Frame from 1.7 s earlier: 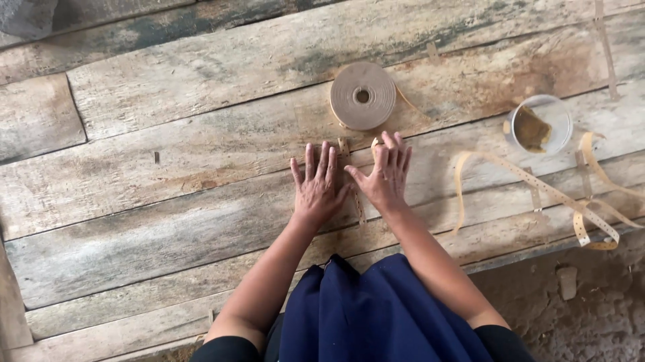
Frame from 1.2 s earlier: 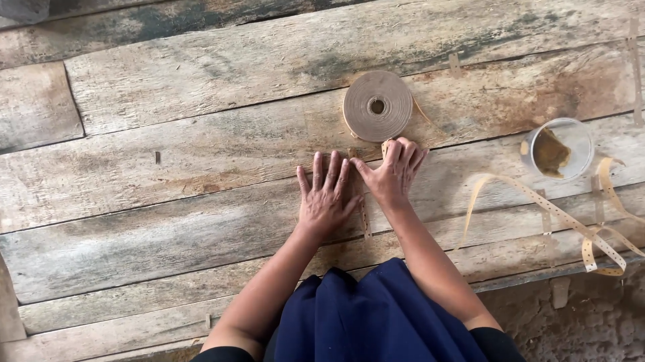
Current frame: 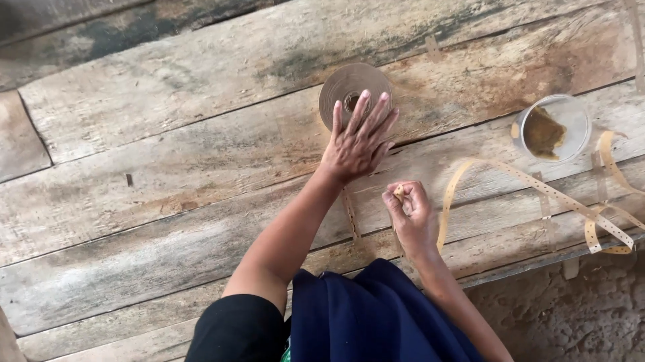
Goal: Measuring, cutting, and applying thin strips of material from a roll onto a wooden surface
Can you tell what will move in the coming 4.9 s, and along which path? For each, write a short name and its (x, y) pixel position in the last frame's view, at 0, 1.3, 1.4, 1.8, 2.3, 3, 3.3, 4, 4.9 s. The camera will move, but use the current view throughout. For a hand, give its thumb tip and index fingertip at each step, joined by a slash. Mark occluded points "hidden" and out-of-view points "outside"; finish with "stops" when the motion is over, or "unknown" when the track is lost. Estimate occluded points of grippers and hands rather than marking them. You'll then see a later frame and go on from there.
long perforated paper tape strip: (509, 171) (509, 171) (509, 171) (509, 171) (509, 171) (509, 171) (509, 171) (491, 200) (492, 249)
left hand: (392, 140)/(399, 110) (339, 148)/(308, 96) (339, 149)/(307, 96) (337, 141)/(305, 91) (340, 137)/(301, 86) (333, 130)/(300, 88) (334, 123)/(302, 87) (361, 204)/(374, 209) (420, 265)/(417, 241)
right hand: (383, 193)/(391, 197) (341, 192)/(370, 159) (337, 172)/(366, 143) (342, 194)/(368, 157) (350, 231)/(374, 195) (330, 161)/(362, 128) (342, 186)/(369, 155) (364, 234)/(365, 223) (434, 282)/(415, 232)

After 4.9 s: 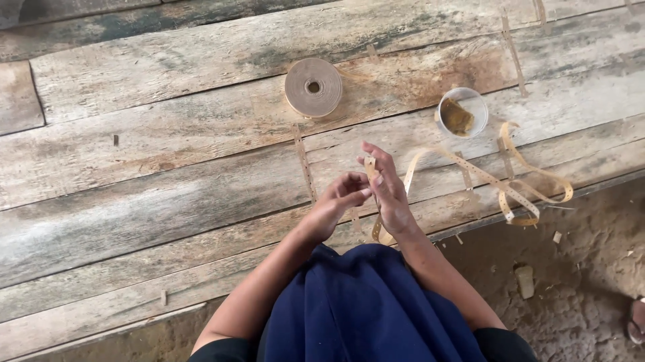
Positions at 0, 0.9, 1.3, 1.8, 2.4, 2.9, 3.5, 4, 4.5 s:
clear plastic cup with brown sponge: (463, 114) (479, 131) (478, 138) stops
long perforated paper tape strip: (415, 161) (400, 158) (390, 203) (397, 199) (388, 236) stops
left hand: (372, 192)/(370, 180) (394, 188)/(391, 184) (407, 181)/(414, 167) (375, 213)/(383, 207) (383, 154)/(391, 129) (386, 153)/(394, 129) (391, 152)/(398, 136) (388, 154)/(394, 137) (387, 150)/(392, 125)
right hand: (375, 173)/(363, 151) (425, 143)/(426, 138) (424, 164)/(419, 167) (469, 118)/(466, 123) (397, 142)/(396, 148) (403, 145)/(401, 152) (406, 147)/(404, 154) (399, 138)/(398, 141) (404, 137)/(412, 141)

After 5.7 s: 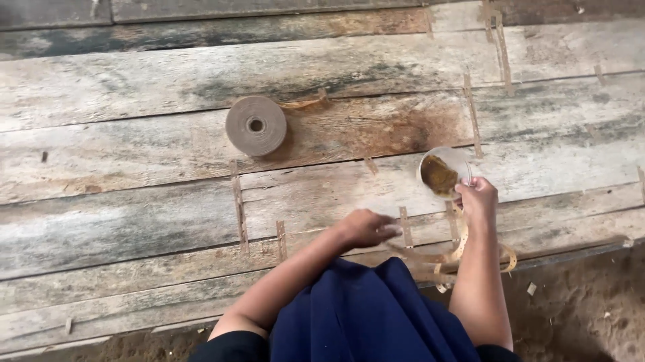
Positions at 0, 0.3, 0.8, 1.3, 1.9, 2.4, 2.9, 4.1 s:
clear plastic cup with brown sponge: (444, 172) (353, 188) (304, 201) stops
long perforated paper tape strip: (428, 257) (376, 259) (315, 299) (334, 209) (312, 190) (307, 192) (170, 280) (262, 214)
left hand: (395, 233)/(393, 224) (363, 245)/(360, 234) (330, 268)/(334, 243) (279, 246)/(280, 254) (293, 211)/(298, 219) (285, 221)/(290, 230) (151, 295)/(184, 296) (260, 207)/(267, 187)
right hand: (458, 186)/(465, 180) (375, 194)/(380, 184) (327, 226)/(332, 198) (422, 156)/(439, 144) (318, 209)/(298, 191) (326, 215)/(303, 188) (332, 217)/(310, 186) (443, 171)/(438, 153)

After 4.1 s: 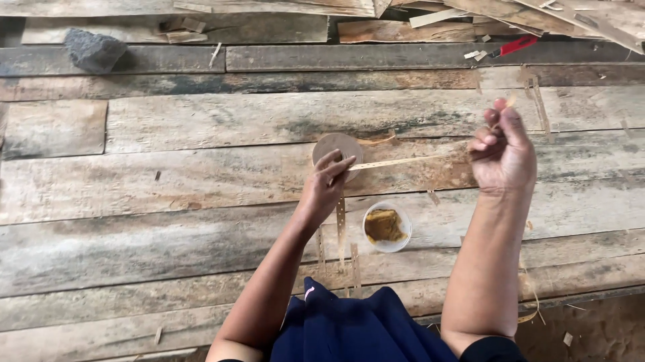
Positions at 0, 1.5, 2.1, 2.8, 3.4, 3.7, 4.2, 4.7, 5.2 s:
long perforated paper tape strip: (358, 168) (344, 193) (341, 196) (336, 197) (343, 196) (341, 195) (336, 184) (320, 191) (308, 242)
left hand: (348, 172)/(355, 157) (326, 108)/(327, 76) (323, 100)/(332, 84) (327, 98)/(334, 84) (325, 109)/(333, 95) (325, 92)/(328, 81) (315, 87)/(315, 74) (352, 139)/(346, 126) (294, 171)/(292, 173)
right hand: (513, 108)/(505, 103) (333, 94)/(331, 97) (334, 95)/(333, 103) (336, 97)/(336, 104) (342, 96)/(339, 102) (338, 98)/(337, 104) (346, 80)/(344, 90) (344, 96)/(340, 100) (324, 219)/(325, 226)

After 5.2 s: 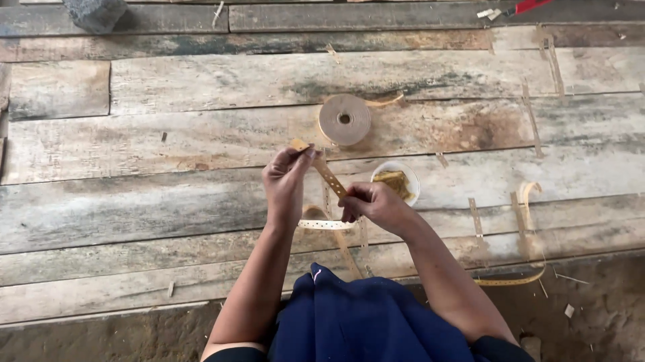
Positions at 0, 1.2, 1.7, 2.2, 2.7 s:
long perforated paper tape strip: (328, 224) (389, 198) (373, 193) (342, 177) (354, 195)
left hand: (312, 151)/(310, 154) (346, 147)/(344, 145) (326, 142)/(326, 135) (332, 123)/(330, 115) (296, 121)/(280, 90)
right hand: (343, 201)/(344, 208) (361, 165)/(371, 129) (355, 172)/(362, 135) (340, 140)/(340, 114) (312, 133)/(314, 137)

